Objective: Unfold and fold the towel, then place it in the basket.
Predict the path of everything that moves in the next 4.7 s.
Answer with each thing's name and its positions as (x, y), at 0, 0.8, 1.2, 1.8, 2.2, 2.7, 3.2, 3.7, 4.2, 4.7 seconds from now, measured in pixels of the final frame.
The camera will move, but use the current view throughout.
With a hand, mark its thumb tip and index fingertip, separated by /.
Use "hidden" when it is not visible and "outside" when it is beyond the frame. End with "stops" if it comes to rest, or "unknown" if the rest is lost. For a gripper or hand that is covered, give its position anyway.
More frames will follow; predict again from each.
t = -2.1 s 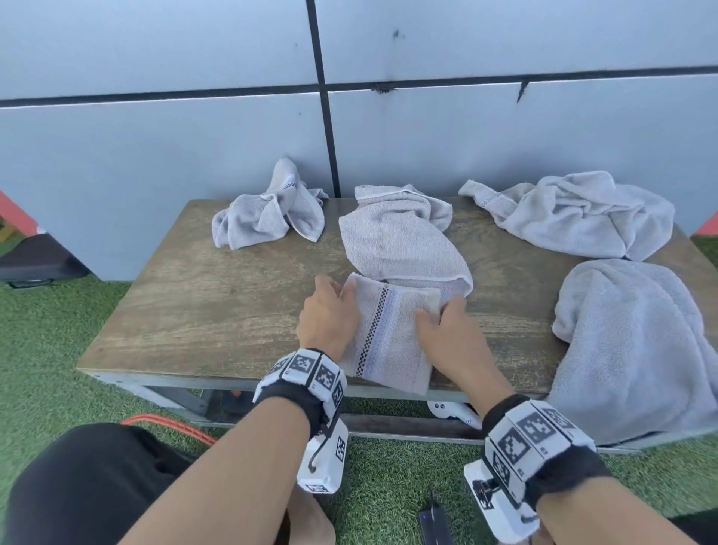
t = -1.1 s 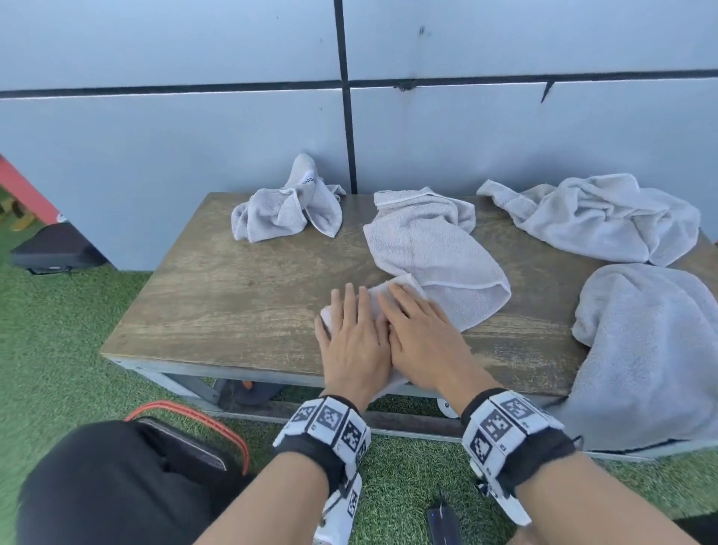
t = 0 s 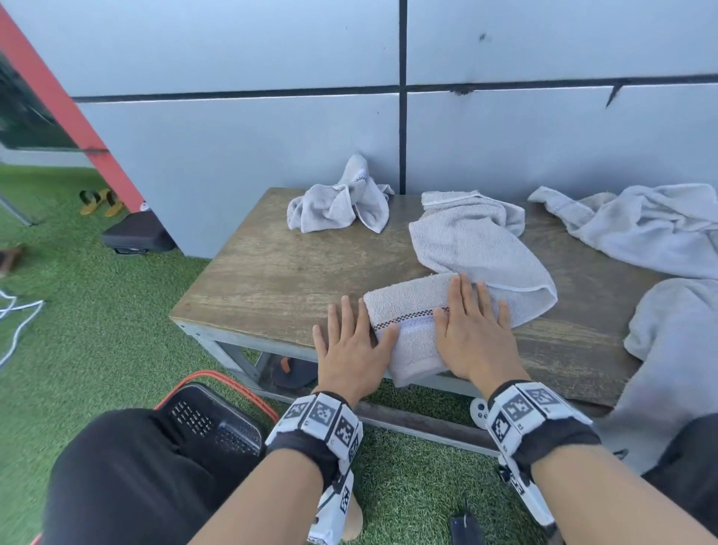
light grey towel with checkered stripe: (413, 326) (317, 221) (119, 258) (160, 426) (191, 494) (174, 527) (179, 534) (179, 534) hidden hidden
left hand: (395, 324)/(363, 298) (287, 215)/(286, 185) (31, 269)/(35, 237) (116, 442)/(118, 435) (152, 514)/(152, 519) outside (143, 485)/(144, 495) (92, 323)/(100, 338) (336, 283)/(331, 297) (457, 296)/(455, 269)
right hand: (441, 307)/(457, 277) (346, 223)/(349, 213) (155, 252)/(164, 222) (158, 409)/(158, 397) (175, 471)/(188, 453) (187, 492)/(183, 472) (153, 432)/(144, 432) (99, 312)/(96, 316) (351, 291)/(354, 291) (519, 297)/(533, 274)

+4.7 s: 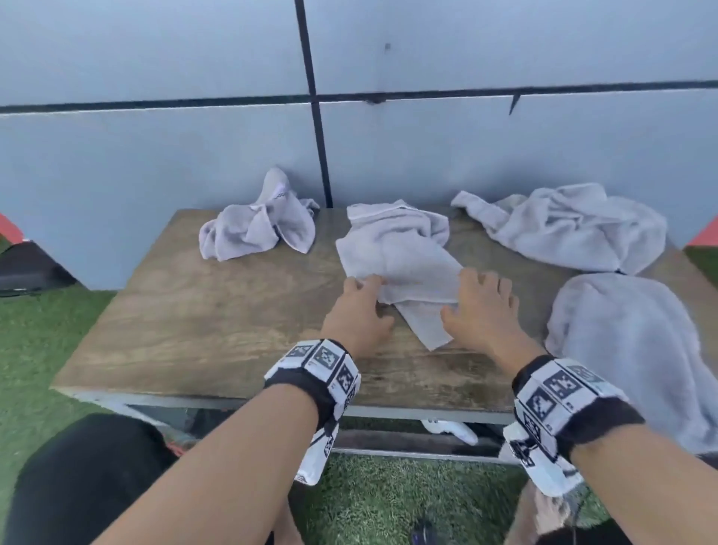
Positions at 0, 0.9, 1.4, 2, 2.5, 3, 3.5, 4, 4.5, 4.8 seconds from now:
light grey towel with checkered stripe: (404, 264) (438, 237) (414, 302) (426, 302) (433, 301) (442, 289) (438, 282) (425, 353) (438, 350) (421, 229)
left hand: (390, 317)/(386, 288) (309, 217)/(311, 216) (401, 182)/(395, 200) (386, 197)/(374, 217) (411, 208)/(386, 228) (376, 221)/(350, 240) (284, 164)/(278, 197) (363, 320)/(360, 333) (412, 335)/(411, 340) (397, 222)/(392, 236)
right hand: (449, 312)/(460, 285) (564, 178)/(544, 189) (403, 238)/(419, 216) (422, 239)/(430, 200) (440, 207)/(445, 200) (514, 146)/(519, 154) (622, 153)/(616, 159) (505, 305)/(502, 310) (459, 328)/(467, 338) (438, 213)/(440, 222)

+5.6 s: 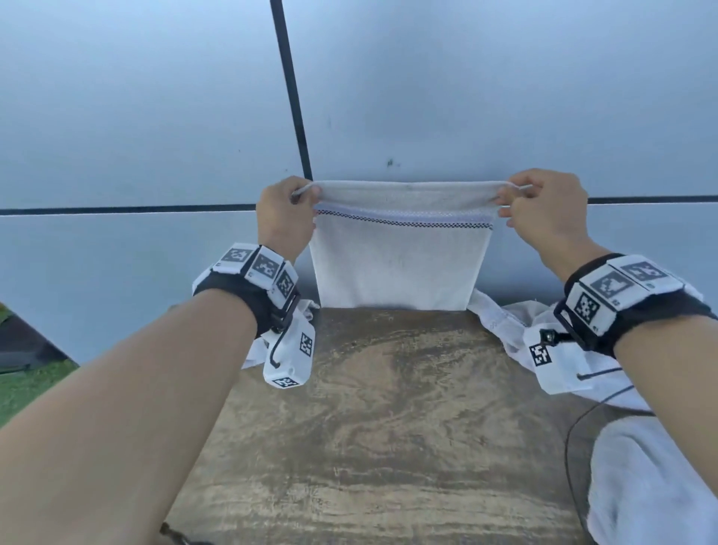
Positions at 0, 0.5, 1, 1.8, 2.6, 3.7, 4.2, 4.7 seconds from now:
light grey towel with checkered stripe: (401, 245) (393, 304) (389, 408) outside (405, 475) (405, 460) (405, 466) (401, 492)
left hand: (312, 190)/(318, 198) (273, 293)/(284, 304) (250, 397)/(241, 413) outside (290, 359)/(298, 363) (332, 369)/(328, 369) (310, 380)/(313, 384) (288, 410)/(270, 432)
right hand: (503, 189)/(499, 195) (503, 288)/(505, 296) (550, 413)/(553, 427) outside (518, 364)/(521, 381) (469, 369)/(472, 369) (490, 360)/(493, 367) (520, 407)/(528, 420)

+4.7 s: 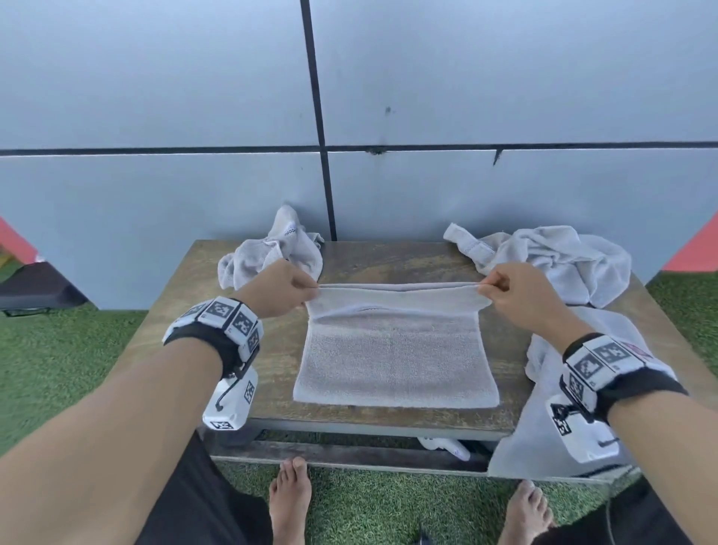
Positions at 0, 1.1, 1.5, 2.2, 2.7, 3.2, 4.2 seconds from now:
light grey towel with checkered stripe: (396, 345) (398, 224) (392, 359) (390, 328) (389, 329) (395, 355) (393, 341)
left hand: (313, 293)/(299, 307) (281, 191)/(285, 196) (296, 372)/(298, 374) (313, 288)/(316, 287) (319, 293)/(316, 303) (315, 326)/(315, 319) (315, 360)/(295, 366)
right hand: (481, 288)/(487, 296) (526, 193)/(526, 197) (498, 371)/(507, 376) (463, 290)/(464, 288) (455, 290)/(453, 296) (461, 318)/(464, 318) (479, 354)/(488, 367)

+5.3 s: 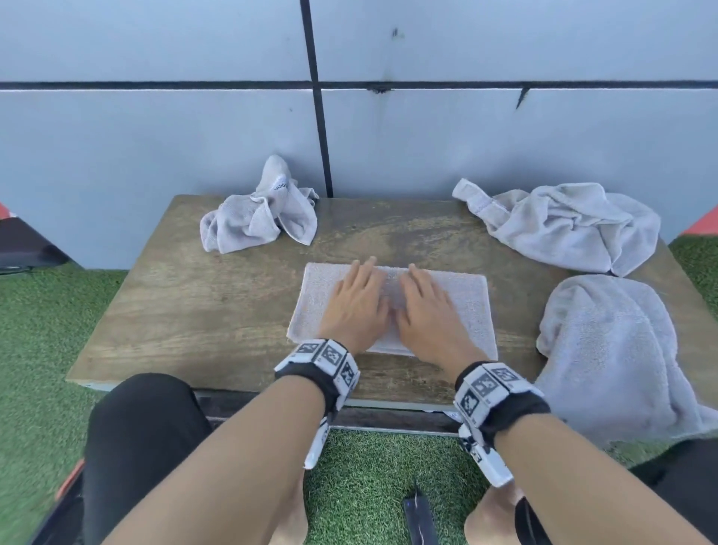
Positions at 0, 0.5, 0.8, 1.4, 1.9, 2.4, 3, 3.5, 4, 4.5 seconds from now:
light grey towel with checkered stripe: (393, 310) (392, 304) (392, 304) (394, 304) (388, 303) (377, 306) (376, 304) (374, 332) (378, 321) (377, 321)
left hand: (381, 297)/(381, 273) (384, 290)/(382, 261) (380, 287)/(377, 259) (346, 286)/(340, 260) (335, 306)/(304, 289) (348, 325)/(330, 300) (335, 327)/(339, 324) (335, 303)/(323, 331) (336, 290)/(330, 317) (332, 282)/(322, 293)
right hand: (399, 304)/(404, 277) (395, 293)/(395, 263) (399, 292)/(403, 262) (445, 298)/(454, 270) (429, 330)/(434, 331) (414, 391)/(407, 314) (405, 320)/(392, 318) (411, 330)/(405, 318) (412, 307)/(421, 321) (409, 299)/(425, 294)

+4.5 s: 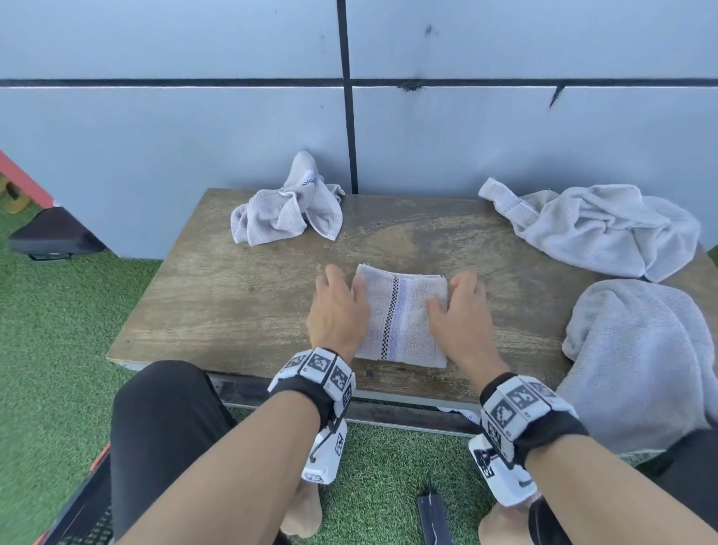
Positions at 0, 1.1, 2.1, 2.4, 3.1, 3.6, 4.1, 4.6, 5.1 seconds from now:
light grey towel with checkered stripe: (401, 317) (389, 317) (393, 345) (400, 323) outside (31, 447) (152, 480) (168, 479) (145, 482)
left hand: (357, 276)/(347, 287) (391, 326)/(376, 294) (380, 339)/(352, 331) (386, 315)/(377, 292) outside (12, 464)/outside (155, 491)/(155, 483) (168, 501)/(172, 484) (134, 460)/(141, 458)
right hand: (433, 296)/(450, 291) (399, 329)/(394, 297) (423, 341)/(433, 320) (424, 321)/(421, 301) (36, 332)/(44, 305) (82, 417)/(69, 403) (168, 456)/(146, 450) (188, 456)/(172, 459) (148, 434)/(133, 436)

